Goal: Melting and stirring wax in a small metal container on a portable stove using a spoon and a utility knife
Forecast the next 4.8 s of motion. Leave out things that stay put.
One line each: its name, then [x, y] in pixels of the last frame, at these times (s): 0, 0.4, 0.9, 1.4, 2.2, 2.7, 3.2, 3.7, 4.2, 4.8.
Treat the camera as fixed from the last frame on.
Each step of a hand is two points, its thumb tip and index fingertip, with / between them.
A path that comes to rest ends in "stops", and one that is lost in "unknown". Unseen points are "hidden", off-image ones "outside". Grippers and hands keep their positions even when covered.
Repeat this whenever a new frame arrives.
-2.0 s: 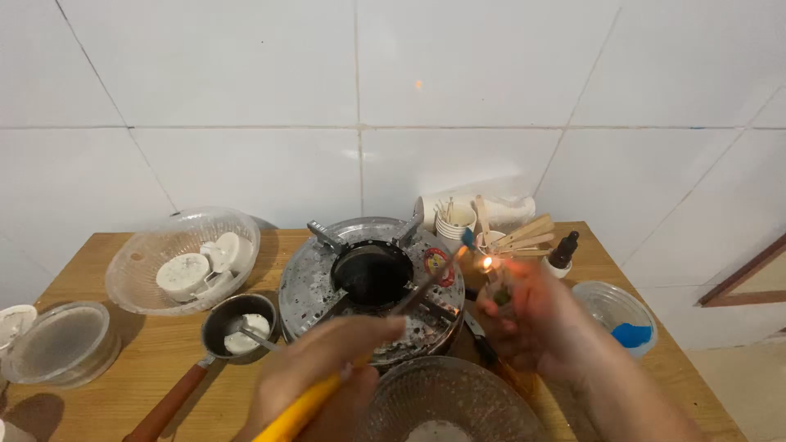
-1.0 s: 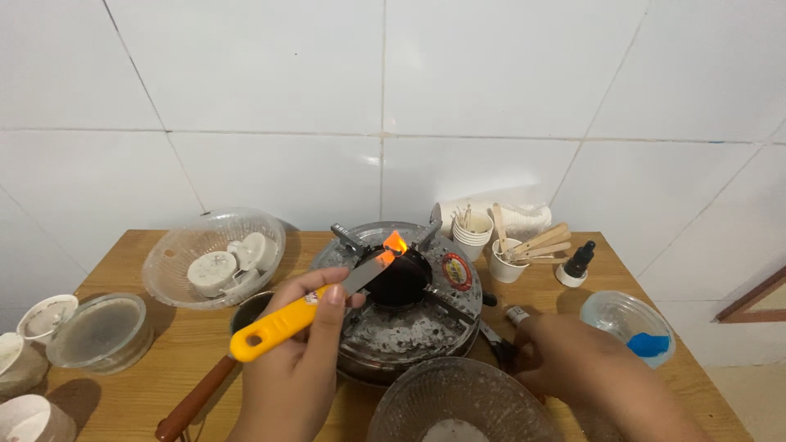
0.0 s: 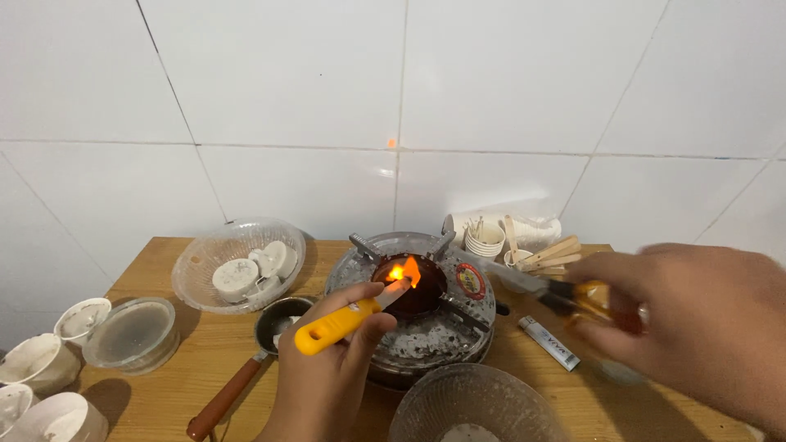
yellow-handled knife: [356, 314] [351, 316] [346, 318] [363, 343] [410, 331] [536, 353] [601, 278] [568, 336] [551, 372] [551, 372]
scissors with amber handles: [559, 295] [498, 315] [466, 307] [562, 307] hidden hidden [522, 363] stops
small piece of blue solid fuel: [404, 277] [405, 277] [407, 307] stops
left hand: [387, 312]/[380, 294] [383, 316]/[381, 301] [388, 316]/[379, 305] [384, 339]/[395, 310] [396, 381]/[427, 301] [452, 375]/[439, 310] [430, 360]/[412, 303] [422, 348]/[404, 302] [277, 321]/[268, 298] [256, 385]/[255, 370]
right hand: [569, 334]/[575, 286] [528, 333]/[490, 274] [484, 318]/[491, 304] [576, 334]/[581, 315] [478, 389]/[478, 391] [541, 387]/[530, 360] [630, 274]/[639, 264] [597, 362]/[586, 347] [539, 327]/[554, 335] [479, 330]/[490, 298]

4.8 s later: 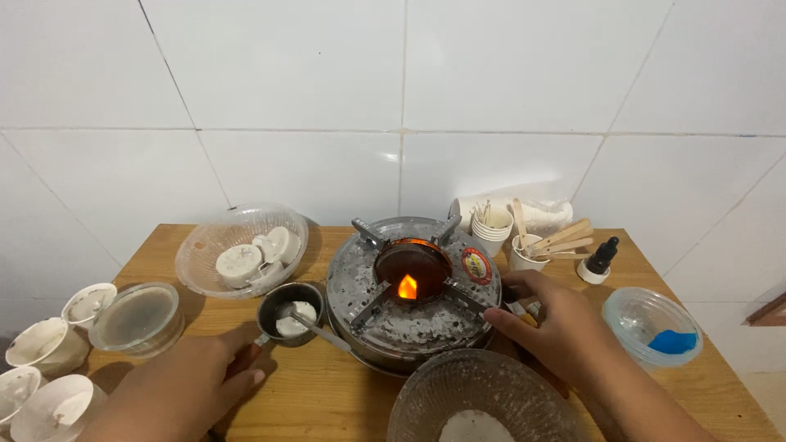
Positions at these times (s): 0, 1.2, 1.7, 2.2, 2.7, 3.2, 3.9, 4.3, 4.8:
small metal pot with wooden handle: [291, 314] [339, 273] [403, 243] [408, 250] [404, 250] [405, 255] [407, 261] stops
small metal spoon: [316, 328] [371, 309] [445, 278] [447, 282] [442, 272] [444, 280] [448, 291] [456, 287] [460, 286]
white wax disc with wick: [295, 319] [343, 279] [410, 249] [412, 256] [410, 253] [409, 258] [411, 266] stops
left hand: [262, 370]/[261, 355] [274, 311]/[265, 306] [351, 266]/[337, 278] [360, 271]/[357, 273] [357, 271]/[352, 269] [358, 274]/[355, 272] [362, 288]/[356, 275] [372, 299]/[368, 272] [379, 312]/[361, 270]
right hand: [489, 316]/[501, 284] [515, 286]/[498, 276] [514, 280]/[498, 269] [512, 276]/[500, 268] [513, 276]/[501, 267] [513, 275]/[502, 263] [522, 267]/[510, 252] [523, 272]/[514, 251] [550, 268]/[539, 236]

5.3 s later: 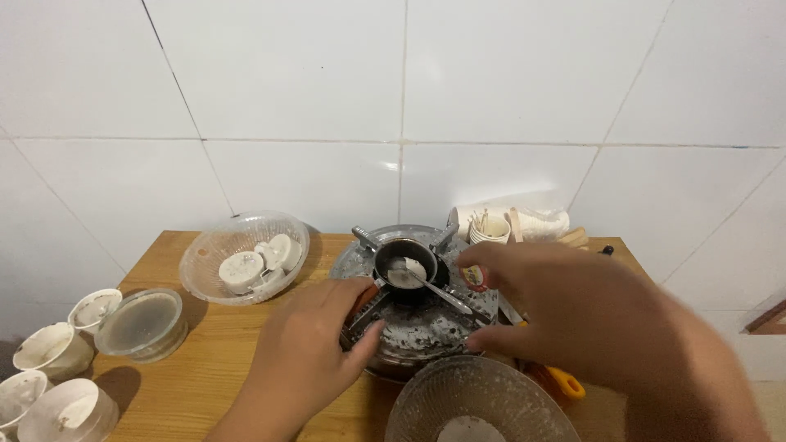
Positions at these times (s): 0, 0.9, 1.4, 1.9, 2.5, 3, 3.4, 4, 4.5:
small metal spoon: [440, 292] [447, 294] [446, 284] [448, 294] [434, 263] [430, 254] [436, 256] [435, 248] [428, 256]
left hand: [378, 326]/[371, 286] [367, 308]/[371, 288] [366, 304]/[368, 287] [372, 313]/[373, 293] [374, 318]/[376, 294] [374, 317]/[374, 300] [373, 316]/[370, 307] [371, 318]/[372, 303] [371, 318]/[373, 300]
right hand: [470, 347]/[458, 260] [482, 331]/[479, 281] [500, 307]/[489, 284] [486, 338]/[481, 294] [446, 267]/[446, 258] [448, 257]/[449, 256] [452, 245]/[457, 257] [459, 247]/[459, 246] [463, 271]/[446, 256]

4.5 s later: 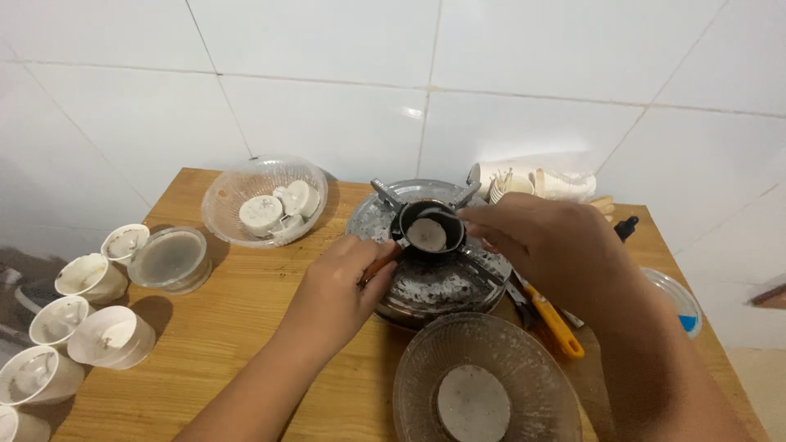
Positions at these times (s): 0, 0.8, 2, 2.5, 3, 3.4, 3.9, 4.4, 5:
small metal spoon: [450, 214] [453, 227] [441, 223] [460, 235] [439, 227] [444, 224] [451, 220] [457, 200] [443, 204]
white wax disc with wick: [427, 235] [431, 237] [431, 237] [432, 238] [428, 233] [428, 229] [421, 220] [417, 215] [421, 220]
left hand: [389, 268]/[391, 251] [390, 271]/[391, 251] [390, 270]/[394, 252] [389, 270]/[393, 253] [391, 269]/[395, 250] [388, 266]/[394, 247] [387, 260]/[392, 241] [382, 257]/[385, 235] [384, 264]/[391, 241]
right hand: [483, 231]/[467, 214] [483, 234]/[465, 226] [483, 251]/[448, 240] [494, 229]/[478, 234] [471, 238]/[452, 235] [463, 241]/[453, 238] [488, 220]/[470, 215] [489, 203]/[471, 199] [472, 217]/[455, 206]

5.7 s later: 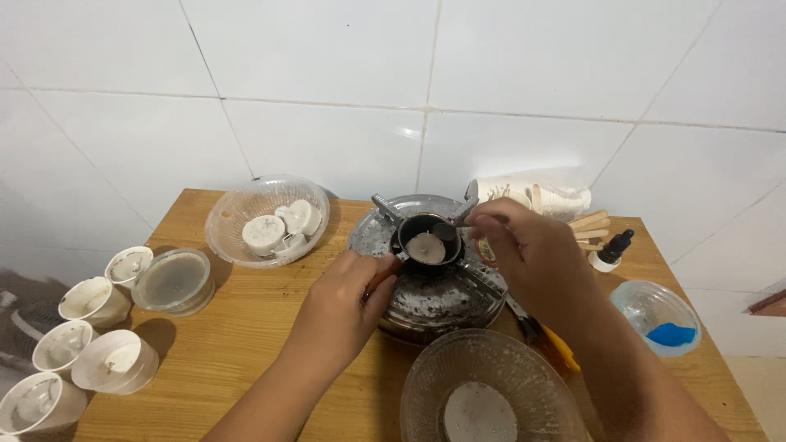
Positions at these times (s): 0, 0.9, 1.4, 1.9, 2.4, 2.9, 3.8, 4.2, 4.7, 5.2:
small metal spoon: [463, 231] [462, 245] [458, 231] [462, 240] [447, 226] [472, 226] [446, 248] [441, 247] [437, 243] [447, 248]
right hand: [483, 218]/[469, 227] [467, 230]/[466, 239] [475, 220]/[466, 230] [471, 226]/[469, 234] [473, 231]/[457, 230] [502, 210]/[484, 221] [472, 247]/[459, 250] [468, 251]/[456, 253] [464, 252]/[449, 253] [473, 252]/[463, 258]

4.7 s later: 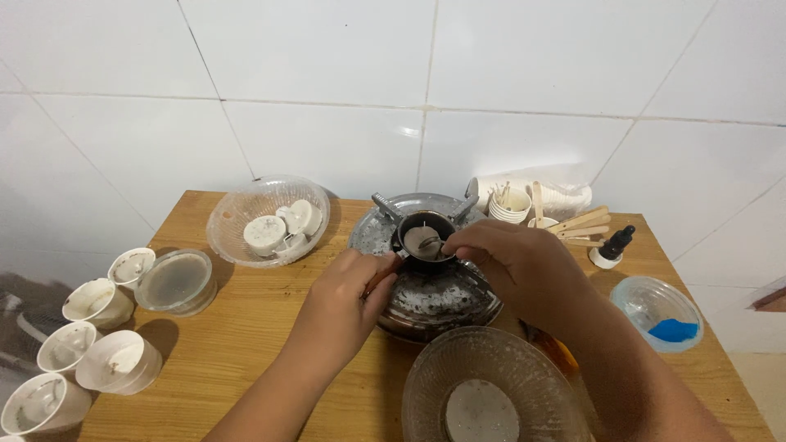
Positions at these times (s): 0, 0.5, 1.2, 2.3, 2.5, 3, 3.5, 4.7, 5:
small metal pot with wooden handle: [427, 239] [429, 242] [429, 242] [430, 243] [431, 240] [434, 245] [431, 255] stops
small metal spoon: [437, 241] [447, 245] [442, 244] [444, 247] [445, 244] [448, 250] [454, 261] [450, 268] [456, 273]
white wax disc with wick: [422, 242] [428, 245] [428, 245] [428, 247] [429, 244] [433, 252] [428, 261] stops
left hand: [390, 280]/[396, 259] [390, 281]/[395, 260] [392, 281]/[393, 270] [391, 281]/[394, 260] [394, 282]/[395, 255] [390, 282]/[383, 279] [384, 292]/[393, 265] [386, 295]/[396, 270] [383, 294]/[396, 270]
right hand: [464, 249]/[449, 250] [474, 249]/[463, 254] [470, 252]/[454, 254] [471, 258]/[455, 258] [470, 260]/[453, 257] [476, 268]/[456, 247] [466, 273]/[460, 257] [482, 280]/[467, 278] [490, 279]/[470, 278]

